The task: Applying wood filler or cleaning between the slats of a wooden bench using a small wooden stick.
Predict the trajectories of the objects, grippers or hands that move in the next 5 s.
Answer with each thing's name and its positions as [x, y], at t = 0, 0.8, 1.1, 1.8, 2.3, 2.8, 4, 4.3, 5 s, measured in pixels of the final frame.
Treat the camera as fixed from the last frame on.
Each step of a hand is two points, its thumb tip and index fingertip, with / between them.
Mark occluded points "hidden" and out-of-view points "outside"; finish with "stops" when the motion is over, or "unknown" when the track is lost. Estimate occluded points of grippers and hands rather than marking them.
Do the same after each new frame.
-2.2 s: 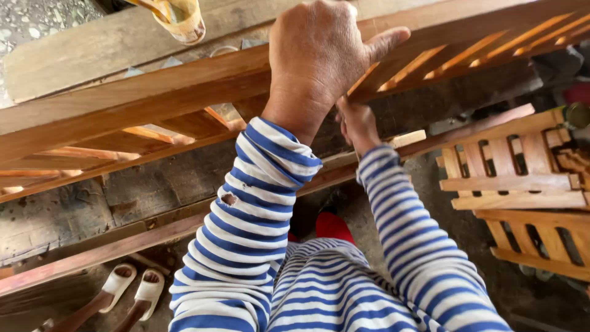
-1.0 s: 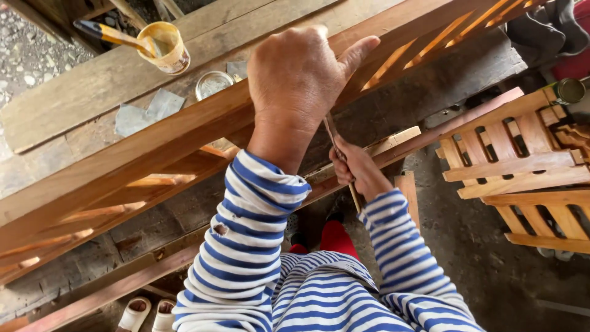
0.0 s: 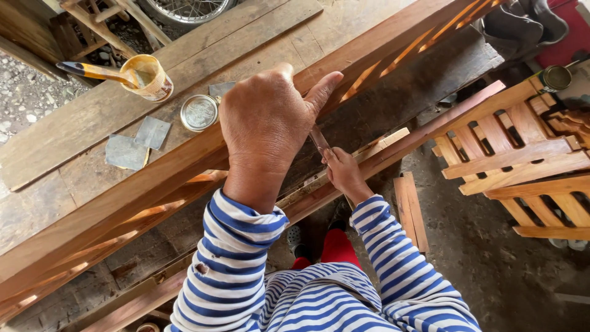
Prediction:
wooden stick wrapped in sandpaper: [325, 151] [322, 133] [319, 128] [312, 118] [320, 143] [313, 119] [345, 167] [381, 157] [356, 87]
left hand: [339, 76]/[285, 98] [343, 82]/[290, 101] [347, 89]/[294, 109] [334, 68]/[283, 90] [341, 67]/[283, 83] [336, 61]/[284, 81] [338, 71]/[287, 78] [336, 67]/[284, 91] [320, 54]/[269, 82]
right hand: [325, 148]/[325, 164] [320, 133]/[327, 136] [307, 128]/[308, 146] [310, 118]/[318, 133] [323, 143]/[318, 157] [315, 124]/[323, 129] [348, 179]/[347, 192] [385, 161]/[379, 177] [361, 93]/[367, 100]

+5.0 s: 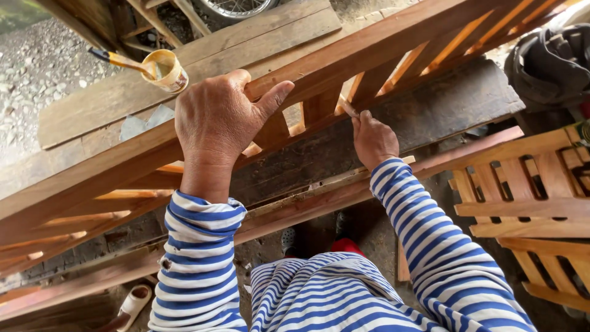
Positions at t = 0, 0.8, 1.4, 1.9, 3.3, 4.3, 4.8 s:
wooden stick wrapped in sandpaper: [352, 113] [347, 108] [364, 150] [378, 158] [231, 69] [299, 106] [370, 189]
left hand: [289, 86]/[243, 103] [291, 85]/[244, 100] [276, 76]/[250, 96] [235, 56]/[248, 82] [238, 61]/[233, 90] [303, 131]/[338, 135] [377, 201]/[384, 191]
right hand: [355, 119]/[362, 127] [351, 115]/[358, 123] [368, 155]/[367, 173] [387, 168]/[376, 187] [269, 90]/[273, 126] outside/[426, 11] outside/[436, 9]

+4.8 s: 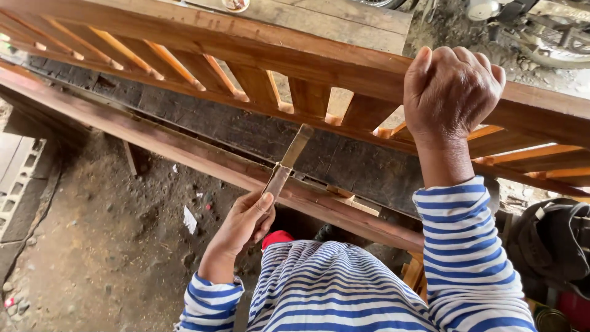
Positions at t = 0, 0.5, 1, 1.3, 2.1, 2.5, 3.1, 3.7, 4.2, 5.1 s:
wooden stick wrapped in sandpaper: [276, 184] [317, 149] [320, 131] [326, 132] [332, 122] [333, 116] [337, 119] [334, 126] [333, 127] [335, 122]
left hand: [269, 195]/[289, 197] [315, 159]/[315, 165] [317, 141]/[313, 151] [323, 144]/[314, 150] [335, 130]/[334, 143] [337, 119]/[330, 136] [337, 117]/[342, 136] [337, 120]/[339, 145] [330, 131]/[338, 149] [336, 118]/[340, 139]
right hand: [428, 49]/[430, 80] [427, 48]/[430, 79] [426, 48]/[431, 77] [426, 48]/[430, 75] [431, 48]/[432, 73] [379, 71]/[429, 44] [370, 80]/[432, 47] [367, 70]/[431, 68] [368, 76]/[433, 76] [372, 75]/[431, 56]

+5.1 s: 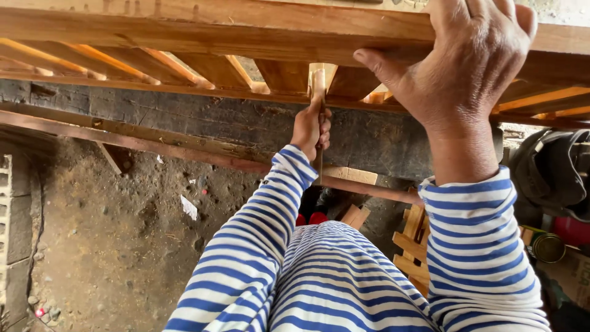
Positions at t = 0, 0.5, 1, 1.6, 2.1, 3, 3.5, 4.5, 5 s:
wooden stick wrapped in sandpaper: [318, 98] [298, 155] [307, 121] [317, 100] [317, 100] [314, 97] [314, 105] [311, 95] [317, 110]
left hand: [318, 93]/[327, 117] [295, 166]/[299, 182] [308, 121]/[314, 143] [321, 92]/[326, 122] [320, 92]/[326, 117] [311, 95]/[322, 117] [313, 107]/[319, 130] [309, 99]/[303, 119] [320, 113]/[324, 130]
right hand: [356, 47]/[430, 13] [360, 43]/[428, 0] [360, 44]/[429, 4] [354, 49]/[429, 5] [357, 52]/[428, 16] [361, 54]/[435, 11] [363, 56]/[442, 20] [458, 57]/outside [498, 61]/[573, 18]

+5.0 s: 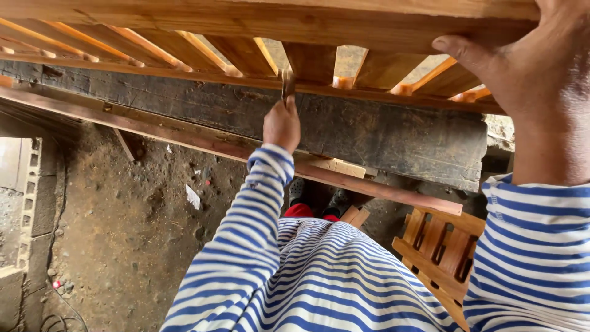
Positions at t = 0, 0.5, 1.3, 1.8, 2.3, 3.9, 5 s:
wooden stick wrapped in sandpaper: [288, 94] [285, 76] [331, 124] [338, 108] [344, 87] [345, 93] [348, 94]
left hand: [289, 97]/[296, 115] [288, 77]/[286, 95] [330, 136]/[327, 150] [337, 105]/[346, 125] [344, 88]/[354, 108] [345, 94]/[352, 118] [352, 91]/[355, 117]
right hand: [436, 35]/outside [437, 38]/outside [437, 40]/[525, 3] [437, 34]/[536, 1] unknown

